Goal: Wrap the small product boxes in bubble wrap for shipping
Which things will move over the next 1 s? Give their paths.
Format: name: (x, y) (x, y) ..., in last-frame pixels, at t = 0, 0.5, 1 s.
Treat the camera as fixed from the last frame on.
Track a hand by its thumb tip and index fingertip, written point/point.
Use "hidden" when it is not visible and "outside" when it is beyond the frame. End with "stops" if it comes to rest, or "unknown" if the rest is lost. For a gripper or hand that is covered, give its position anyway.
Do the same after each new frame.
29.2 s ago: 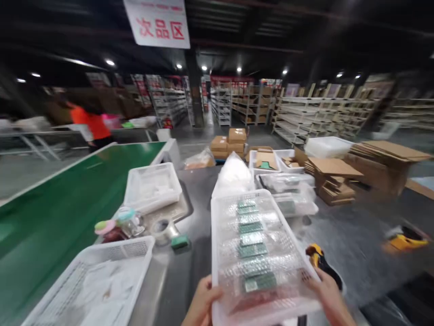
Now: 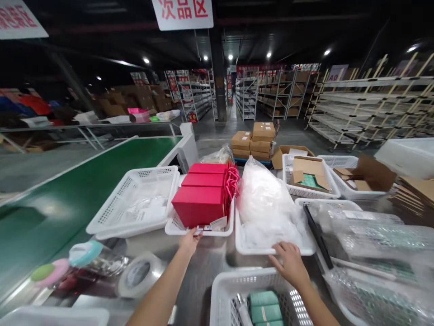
left hand: (198, 230)/(196, 229) (210, 226)/(211, 226) (213, 225)/(218, 224)

